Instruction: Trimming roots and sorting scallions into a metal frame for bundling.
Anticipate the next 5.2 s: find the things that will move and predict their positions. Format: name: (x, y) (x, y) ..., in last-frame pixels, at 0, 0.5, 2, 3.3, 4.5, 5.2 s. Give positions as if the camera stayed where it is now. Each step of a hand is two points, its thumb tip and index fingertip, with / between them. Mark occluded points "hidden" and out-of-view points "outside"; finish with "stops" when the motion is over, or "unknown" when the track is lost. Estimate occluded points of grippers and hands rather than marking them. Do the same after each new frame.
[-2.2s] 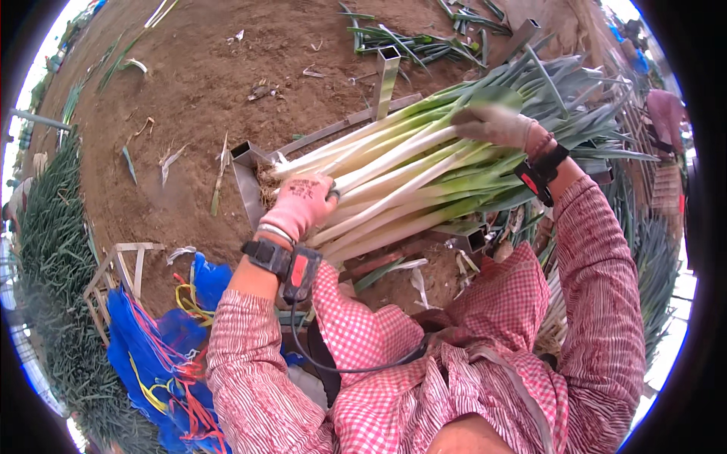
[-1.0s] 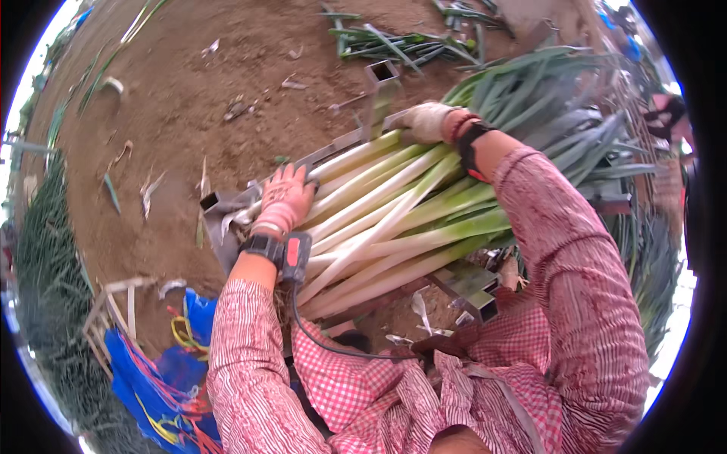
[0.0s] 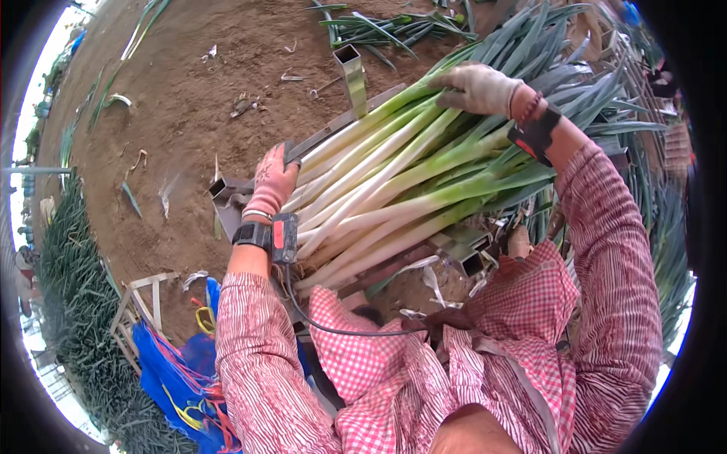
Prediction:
bunch of scallions: hidden hidden (629, 247) (608, 255) (609, 258) (626, 250)
left hand: (294, 161)/(286, 145) (296, 170)/(298, 171) (592, 298)/(591, 295) (584, 272)/(578, 273) (594, 282)/(588, 289) (617, 266)/(607, 270)
right hand: (438, 99)/(432, 82) (575, 201)/(577, 186) (602, 280)/(608, 294) (577, 296)/(570, 291) (585, 311)/(574, 309) (597, 227)/(598, 223)

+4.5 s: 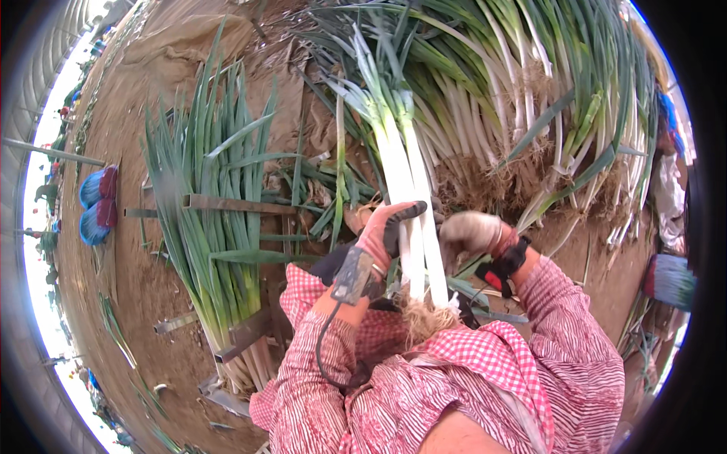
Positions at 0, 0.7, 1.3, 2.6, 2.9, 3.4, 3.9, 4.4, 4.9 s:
bunch of scallions: (398, 153) (375, 135) (385, 151) (148, 315) (172, 309) (193, 318) (196, 321) stops
left hand: (406, 205)/(425, 205) (357, 195)/(381, 193) (393, 204)/(400, 198) (187, 367)/(161, 356) (206, 362)/(192, 355) (218, 360)/(215, 354) (209, 365)/(209, 359) (215, 365)/(215, 357) (214, 364)/(208, 358)
right hand: (441, 234)/(429, 248) (401, 110)/(401, 102) (391, 160)/(384, 152) (123, 275)/(126, 273) (156, 299)/(159, 302) (183, 312)/(168, 317) (183, 297)/(185, 298) (192, 294)/(192, 292) (192, 291)/(191, 290)

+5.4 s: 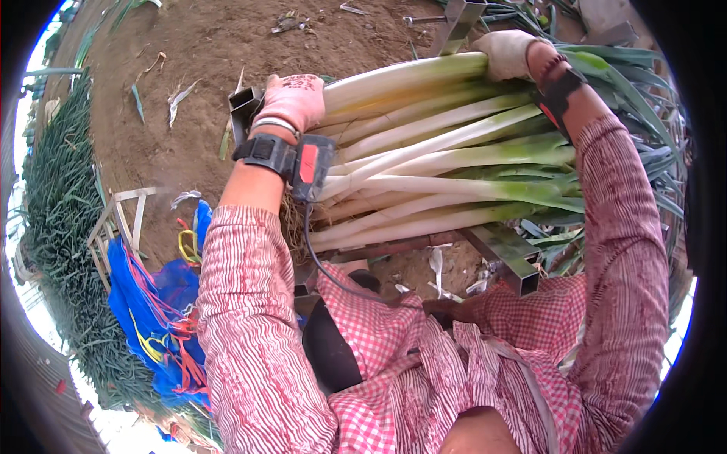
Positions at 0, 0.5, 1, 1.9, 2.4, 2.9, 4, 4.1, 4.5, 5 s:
bunch of scallions: (432, 75) (438, 78) (465, 71) (465, 71) (465, 71) (465, 71) hidden hidden hidden hidden
bunch of scallions: hidden hidden hidden hidden hidden hidden hidden hidden (600, 355) (609, 341)
left hand: (309, 96)/(310, 94) (402, 187)/(395, 122) (382, 128)/(365, 98) (418, 103)/(401, 54) (400, 100)/(382, 56) (393, 103)/(377, 59) (343, 67)/(327, 40) (349, 56)/(328, 31) (623, 155)/(600, 136) (573, 360)/(572, 355)
right hand: (485, 71)/(479, 60) (481, 79)/(457, 45) (498, 106)/(501, 67) (479, 91)/(481, 65) (581, 99)/(589, 65) (484, 69)/(485, 38) (598, 339)/(598, 330) (580, 358)/(582, 353) (566, 377)/(565, 374) (570, 360)/(570, 361)

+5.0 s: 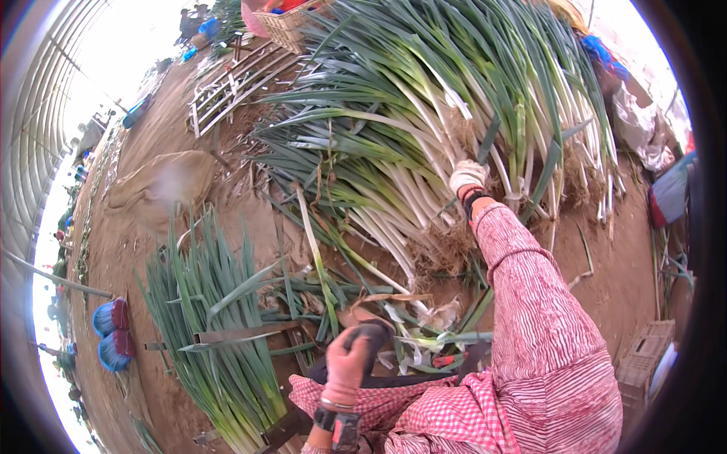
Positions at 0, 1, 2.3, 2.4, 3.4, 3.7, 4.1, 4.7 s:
bunch of scallions: (403, 125) (388, 167) (353, 162) (359, 157) (359, 171) (369, 194) (366, 191) (330, 204)
few scallions with roots: hidden hidden (433, 96) (447, 99) (405, 139) (396, 200) (395, 206) (397, 175)
left hand: (358, 335)/(361, 328) (395, 286)/(401, 285) (332, 286)/(351, 283) (338, 285)/(353, 282) (356, 284)/(367, 279) (373, 285)/(377, 279) (368, 282)/(377, 278) (321, 282)/(336, 281)
right hand: (455, 172)/(459, 166) (397, 289)/(408, 276) (442, 137)/(442, 120) (458, 134)/(457, 116) (420, 189)/(423, 187) (403, 255)/(403, 252) (403, 241)/(404, 250) (424, 205)/(432, 199)

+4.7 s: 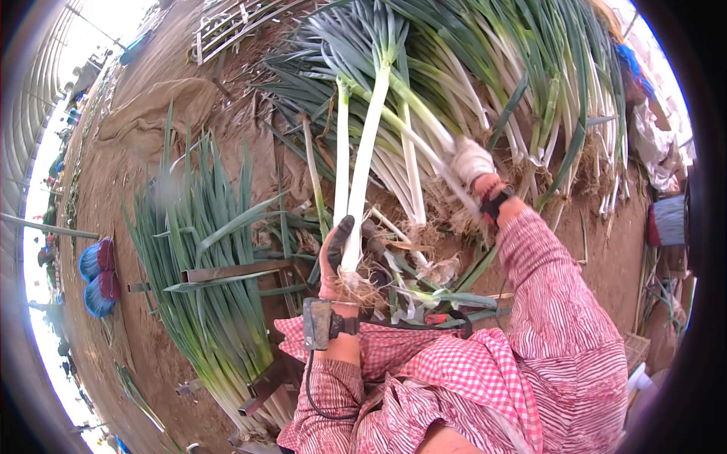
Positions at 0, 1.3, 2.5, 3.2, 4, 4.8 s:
bunch of scallions: (359, 131) (346, 156) (242, 363) (230, 393) (247, 393) (251, 390)
few scallions with roots: (423, 116) (360, 160) hidden hidden hidden hidden
left hand: (337, 219)/(354, 219) (362, 233)/(370, 225) (291, 446)/(260, 425) (278, 433)/(265, 421) (282, 426)/(272, 416) (291, 432)/(281, 423)
right hand: (446, 153)/(455, 148) (362, 177)/(351, 192) (222, 210)/(205, 213) (221, 349)/(228, 343) (239, 354)/(232, 356) (212, 347)/(206, 351)

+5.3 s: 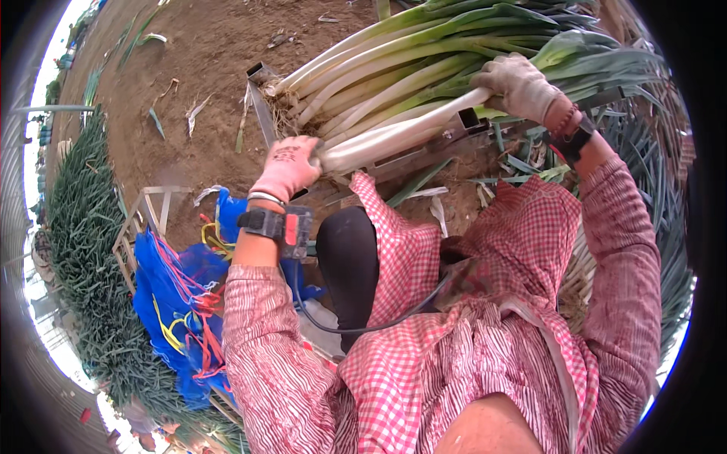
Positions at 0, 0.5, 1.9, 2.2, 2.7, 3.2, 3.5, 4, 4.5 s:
single scallion: hidden hidden outside (398, 12) (403, 15) (401, 10) (401, 10) (401, 10) hidden
single scallion: hidden hidden hidden hidden hidden (456, 113) (441, 116) (455, 49) (413, 20)
left hand: (313, 163)/(313, 140) (337, 178)/(330, 144) (279, 84)/(274, 70) (296, 81)/(290, 65) (310, 74)/(301, 64) (352, 155)/(349, 134) (342, 156)/(336, 139) (315, 105)/(315, 79) (309, 71)/(304, 51)
right hand: (484, 105)/(473, 87) (486, 109)/(480, 96) outside (429, 18)/(421, 8) (420, 24)/(411, 12) (503, 130)/(484, 97) (490, 120)/(468, 94) (516, 52)/(494, 24) (430, 15)/(426, 0)

